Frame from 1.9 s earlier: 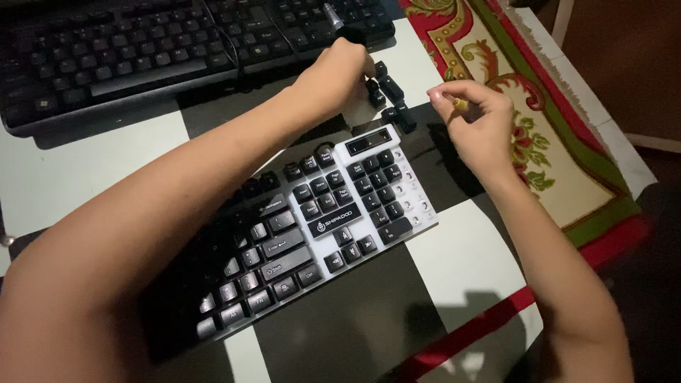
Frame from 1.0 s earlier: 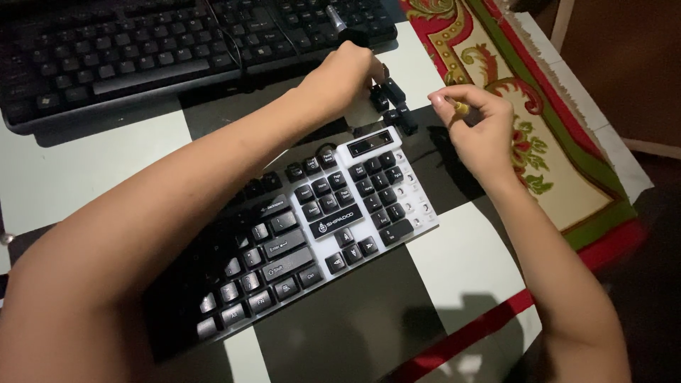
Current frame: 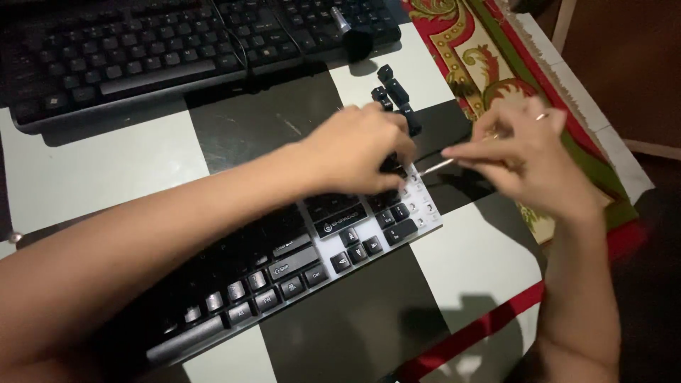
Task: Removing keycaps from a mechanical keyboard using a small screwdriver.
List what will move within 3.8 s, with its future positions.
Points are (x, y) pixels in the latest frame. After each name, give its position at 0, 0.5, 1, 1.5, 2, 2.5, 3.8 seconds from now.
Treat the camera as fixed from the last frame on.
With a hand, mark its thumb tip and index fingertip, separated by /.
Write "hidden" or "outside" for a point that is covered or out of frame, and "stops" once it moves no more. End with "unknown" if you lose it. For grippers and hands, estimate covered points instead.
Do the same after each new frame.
small yellow-handled screwdriver: (464, 154) (455, 163) (440, 184) (446, 183) (452, 178) stops
small black keycap: hidden hidden hidden hidden (354, 78) (366, 71) (374, 79)
left hand: (395, 186)/(402, 166) (431, 174)/(433, 161) (398, 185)/(405, 165) (410, 182)/(408, 162) (346, 88)/(359, 66) (362, 80)/(367, 60) (349, 47)/(363, 31)
right hand: (463, 168)/(450, 159) (451, 184)/(451, 161) (415, 192)/(411, 170) (414, 189)/(425, 173) (412, 184)/(423, 170) stops

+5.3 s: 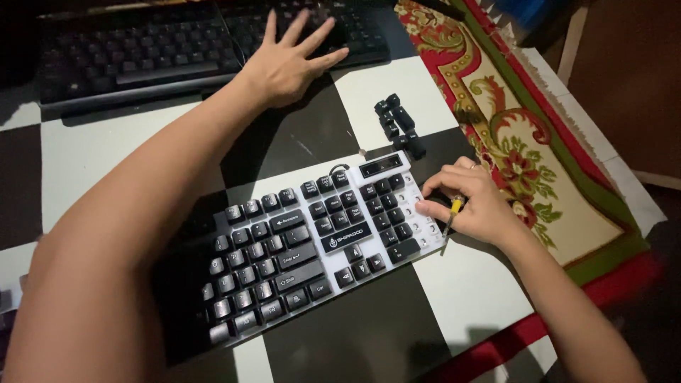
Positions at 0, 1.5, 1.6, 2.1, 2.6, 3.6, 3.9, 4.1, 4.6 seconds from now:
small yellow-handled screwdriver: (455, 206) (467, 191) (469, 192) (466, 193) (469, 195) stops
black keyboard: (213, 45) (196, 68) stops
small black keycap: (396, 182) hidden hidden hidden hidden (381, 97) stops
left hand: (314, 73)/(345, 51) (424, 188)/(426, 176) (410, 194)/(425, 177) (401, 211)/(429, 194) (358, 100)/(365, 77) (371, 98)/(377, 87) (365, 100)/(380, 87) (366, 96)/(381, 87) (358, 91)/(379, 82)
right hand: (417, 210)/(429, 198) (453, 179)/(449, 174) (444, 180)/(446, 175) (439, 182)/(444, 177) (434, 180)/(446, 180) stops

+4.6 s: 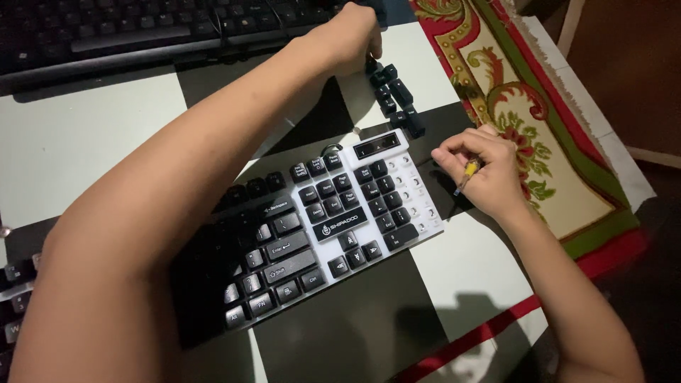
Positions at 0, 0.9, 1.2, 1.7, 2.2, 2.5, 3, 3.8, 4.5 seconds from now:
small yellow-handled screwdriver: (470, 169) (472, 169) (470, 170) (474, 163) (473, 230) (451, 252) (432, 259) (430, 256) (425, 264)
left hand: (353, 59)/(376, 51) (359, 54)/(380, 52) (358, 58)/(379, 54) (373, 71)/(390, 52) (393, 228)/(414, 205) (401, 241)/(401, 201) (397, 243)/(392, 212) (396, 243)/(395, 204) (401, 257)/(396, 216)
right hand: (433, 153)/(445, 155) (433, 154)/(445, 156) (433, 154)/(445, 156) (440, 147)/(449, 148) (424, 233)/(428, 212) (420, 233)/(424, 210) (420, 233)/(413, 210) (427, 225)/(412, 201) (433, 232)/(413, 211)

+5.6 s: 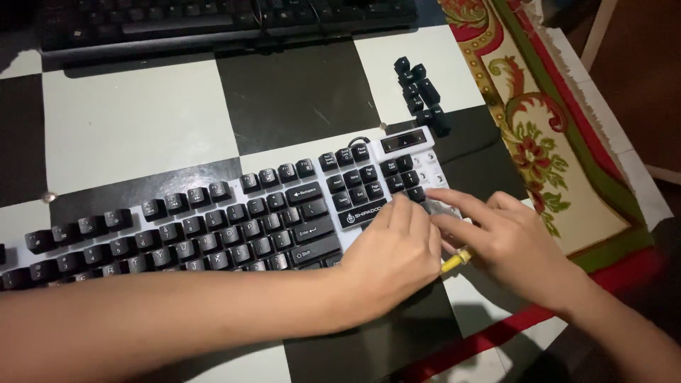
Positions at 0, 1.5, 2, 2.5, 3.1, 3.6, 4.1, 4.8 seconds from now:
small yellow-handled screwdriver: (451, 263) (471, 233) (468, 202) (470, 227) (500, 223) (481, 265) (448, 267) (453, 253)
white mechanical keyboard with black keys: (254, 244) (254, 244) (254, 244) (275, 256) stops
wide black keycap: hidden (445, 213) (382, 122) (398, 122) (401, 125) stops
left hand: (419, 248)/(411, 222) (424, 230)/(425, 196) (376, 130)/(371, 117) (393, 129)/(392, 111) (391, 135)/(390, 124) (426, 210)/(423, 193) (411, 258)/(412, 235) (418, 250)/(415, 238)
right hand: (467, 240)/(438, 216) (449, 229)/(445, 195) (457, 205)/(454, 157) (452, 233)/(451, 181) (485, 212)/(489, 168) (444, 243)/(448, 222) (462, 244)/(443, 225) (460, 243)/(444, 222)

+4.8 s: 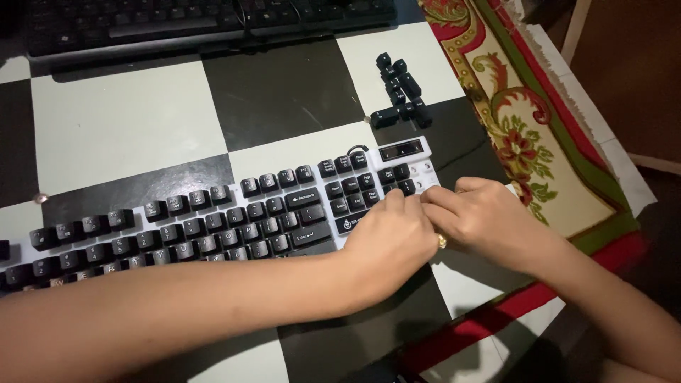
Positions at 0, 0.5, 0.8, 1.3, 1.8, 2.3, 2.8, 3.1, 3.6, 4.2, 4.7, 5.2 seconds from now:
small yellow-handled screwdriver: (441, 242) (436, 242) (438, 243) (459, 84) (397, 63) (387, 74) (409, 51) (439, 106) (440, 163) (438, 220) (433, 228) (436, 230)
small black keycap: hidden hidden hidden (430, 98) (389, 89) (382, 98) stops
left hand: (406, 241)/(403, 229) (409, 239)/(400, 220) (409, 237)/(403, 216) (375, 105)/(371, 87) (363, 100)/(357, 88) (364, 107)/(357, 89) (369, 111)/(363, 91) (362, 106)/(357, 82) (388, 188)/(392, 172) (389, 225)/(389, 213) (396, 228)/(400, 217) (401, 229)/(396, 215)
right hand: (447, 231)/(430, 211) (445, 227)/(428, 208) (445, 220)/(432, 202) (433, 106)/(438, 88) (396, 98)/(393, 76) (390, 106)/(391, 92) (403, 88)/(399, 70) (415, 125)/(412, 107) (420, 183)/(410, 160) (425, 218)/(414, 192) (449, 215)/(412, 193) (448, 218)/(433, 201)

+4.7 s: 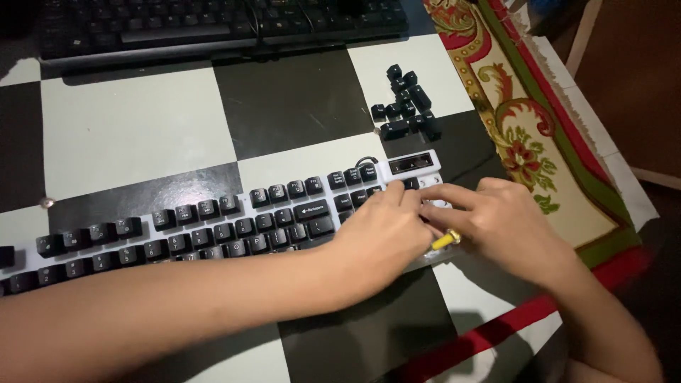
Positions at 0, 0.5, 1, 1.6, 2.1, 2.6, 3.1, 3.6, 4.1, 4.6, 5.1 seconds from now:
small yellow-handled screwdriver: (443, 242) (445, 243) (448, 245) (440, 252) (441, 251) (442, 254) (461, 275) (457, 279) (455, 285) (451, 286) (463, 279)
left hand: (407, 241)/(410, 229) (411, 241)/(406, 227) (417, 239)/(407, 229) (412, 235)/(412, 213) (415, 236)/(413, 213) (415, 239)/(410, 217) (424, 234)/(427, 225) (410, 233)/(415, 227) (429, 242)/(445, 224) (425, 245)/(442, 228) (403, 231)/(412, 218)
right hand: (459, 229)/(423, 205) (458, 232)/(443, 214) (455, 235)/(436, 213) (450, 222)/(439, 208) (449, 222)/(438, 205) (444, 227)/(439, 213) (445, 267)/(445, 252) (441, 262)/(448, 246) (435, 272)/(440, 255) (433, 268)/(435, 252) (436, 261)/(445, 240)

